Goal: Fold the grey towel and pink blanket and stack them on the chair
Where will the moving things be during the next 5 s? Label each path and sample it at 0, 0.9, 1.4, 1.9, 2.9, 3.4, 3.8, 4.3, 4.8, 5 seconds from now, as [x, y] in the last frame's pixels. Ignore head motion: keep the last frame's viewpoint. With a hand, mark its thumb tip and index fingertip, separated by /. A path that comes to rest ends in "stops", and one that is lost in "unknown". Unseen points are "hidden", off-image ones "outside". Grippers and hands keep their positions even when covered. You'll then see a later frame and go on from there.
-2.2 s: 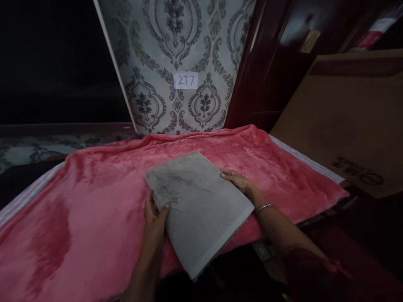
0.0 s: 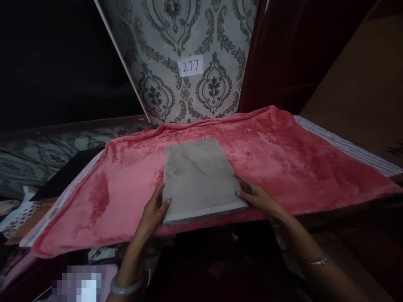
folded grey towel: [199, 177] [200, 176] [200, 176] [200, 176] [191, 173] [211, 156] [288, 156] hidden hidden hidden
left hand: [168, 197]/[163, 183] [229, 210]/[242, 197] [205, 180]/[218, 179] [189, 161]/[192, 153] unknown
right hand: [236, 190]/[232, 174] [203, 155]/[197, 149] [200, 157]/[195, 150] [203, 214]/[189, 195] [228, 151]/[225, 152] [233, 148]/[230, 147] outside unknown

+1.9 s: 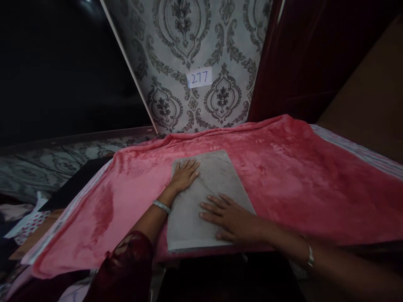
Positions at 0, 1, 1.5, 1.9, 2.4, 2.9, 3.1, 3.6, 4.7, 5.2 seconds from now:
folded grey towel: [208, 193] [200, 190] [223, 172] [320, 181] hidden hidden hidden hidden hidden hidden
right hand: [214, 240]/[198, 215] [241, 167]/[238, 167] [249, 166]/[244, 163] unknown

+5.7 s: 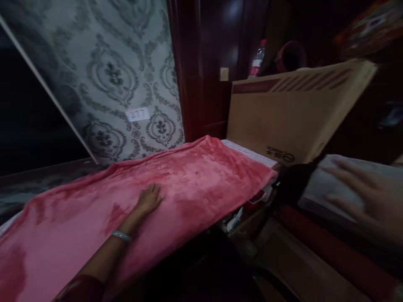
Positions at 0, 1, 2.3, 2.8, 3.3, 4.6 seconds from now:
pink fleece blanket: [142, 218] [142, 218] [142, 218] [119, 186] [119, 182] [136, 190]
left hand: [162, 195]/[160, 185] [154, 206]/[153, 197] [67, 211]/[68, 209] [30, 220]/[27, 226] [13, 216]/[11, 216] [59, 202]/[56, 205]
right hand: [330, 196]/[319, 167] [180, 195]/[178, 186] unknown

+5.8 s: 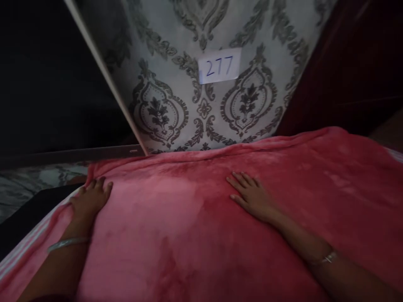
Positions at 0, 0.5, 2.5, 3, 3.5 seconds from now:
pink fleece blanket: [220, 222] [220, 222] [220, 222] [232, 188] [236, 189]
right hand: [229, 194]/[225, 178] [229, 190]/[226, 173] [352, 125]/[343, 122] [328, 148]/[317, 145] [327, 146]/[326, 146]

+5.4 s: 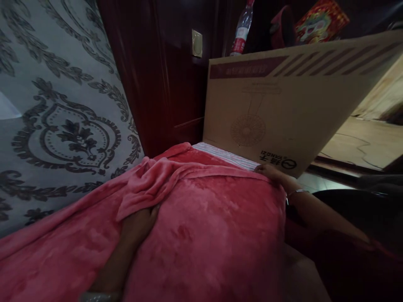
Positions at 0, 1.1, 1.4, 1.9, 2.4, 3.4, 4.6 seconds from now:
pink fleece blanket: hidden [113, 254] [125, 253] [125, 247] [121, 249] [138, 240] outside
left hand: [158, 200]/[161, 188] [152, 207]/[148, 192] [152, 207]/[150, 194] [153, 207]/[150, 195] [153, 208]/[150, 196] [153, 202]/[150, 192] [154, 205]/[149, 193]

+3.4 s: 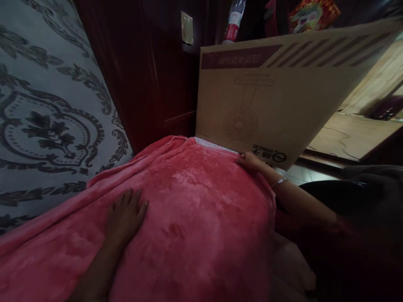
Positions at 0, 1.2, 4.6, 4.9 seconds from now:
pink fleece blanket: [126, 243] outside stops
right hand: [237, 162]/[239, 159] [209, 168]/[209, 159] [190, 276]/[179, 252] outside/[128, 278]

